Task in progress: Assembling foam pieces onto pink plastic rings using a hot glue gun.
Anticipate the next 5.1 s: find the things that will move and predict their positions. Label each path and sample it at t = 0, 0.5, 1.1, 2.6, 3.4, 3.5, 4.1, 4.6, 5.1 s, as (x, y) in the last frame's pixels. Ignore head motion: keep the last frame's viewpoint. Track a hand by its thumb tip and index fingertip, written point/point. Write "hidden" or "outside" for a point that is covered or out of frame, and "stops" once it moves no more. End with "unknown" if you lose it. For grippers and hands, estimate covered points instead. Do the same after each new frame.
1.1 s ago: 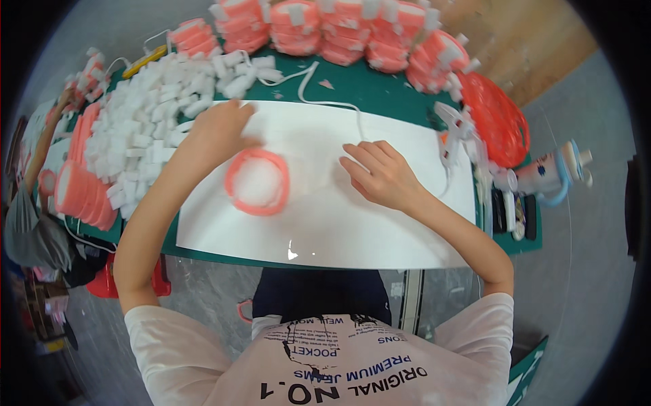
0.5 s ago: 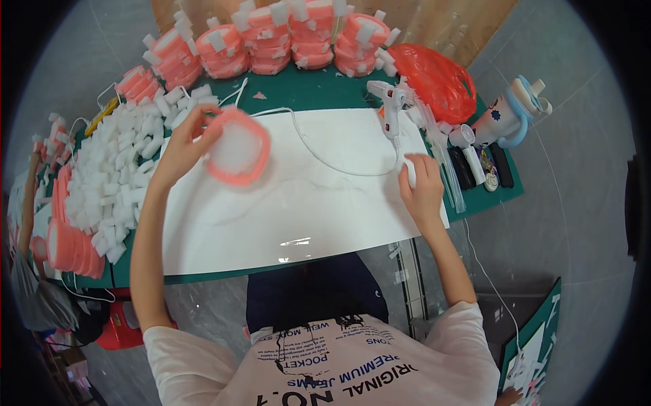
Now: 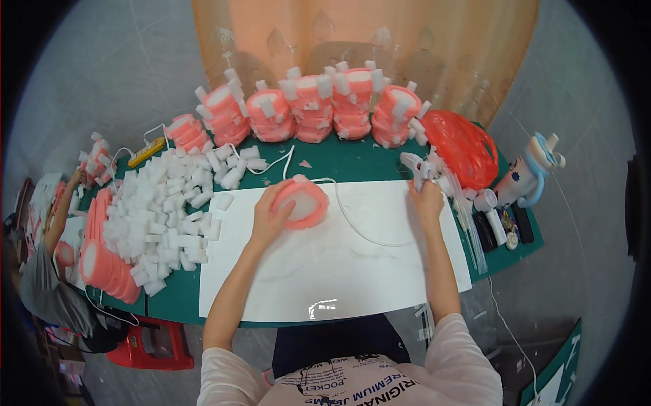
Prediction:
pink foam ring with white center: (300, 204) (301, 202) (301, 200) (294, 198) (304, 194) (301, 195) (295, 182) (298, 188) (300, 187)
white hot glue gun: (419, 170) (404, 162) (366, 198) (374, 190) (432, 169) (424, 175) stops
left hand: (290, 202)/(290, 183) (290, 205)/(283, 185) (293, 211)/(290, 191) (285, 204)/(277, 186) (301, 207)/(296, 183) (302, 209)/(295, 183) (299, 191)/(280, 166) (305, 198)/(289, 167) (304, 198)/(289, 167)
right hand: (411, 182)/(422, 186) (383, 193)/(382, 176) (361, 227)/(353, 211) (374, 214)/(371, 195) (424, 192)/(434, 193) (429, 199)/(440, 197) (202, 228)/(203, 226) (212, 185)/(202, 178) (216, 187)/(200, 178)

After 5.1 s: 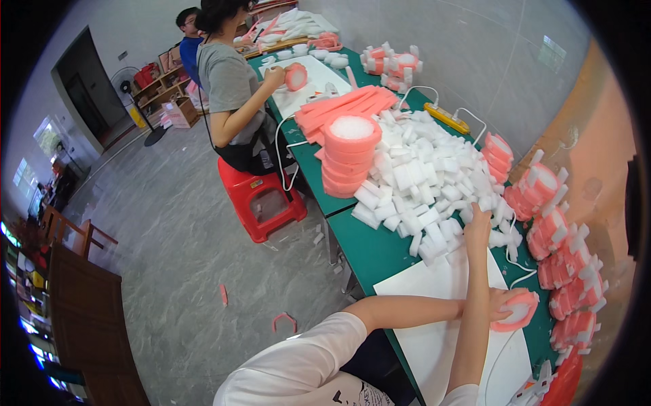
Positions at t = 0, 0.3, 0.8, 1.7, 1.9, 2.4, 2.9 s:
white foam block: hidden hidden (487, 206) (546, 307) (541, 304) (536, 312) (531, 313)
right hand: (472, 224)/(472, 203) (479, 215)/(480, 193) (498, 211)/(496, 197) (543, 314)/(554, 305) (538, 311)/(550, 300) (528, 319)/(543, 300) (526, 319)/(537, 304)

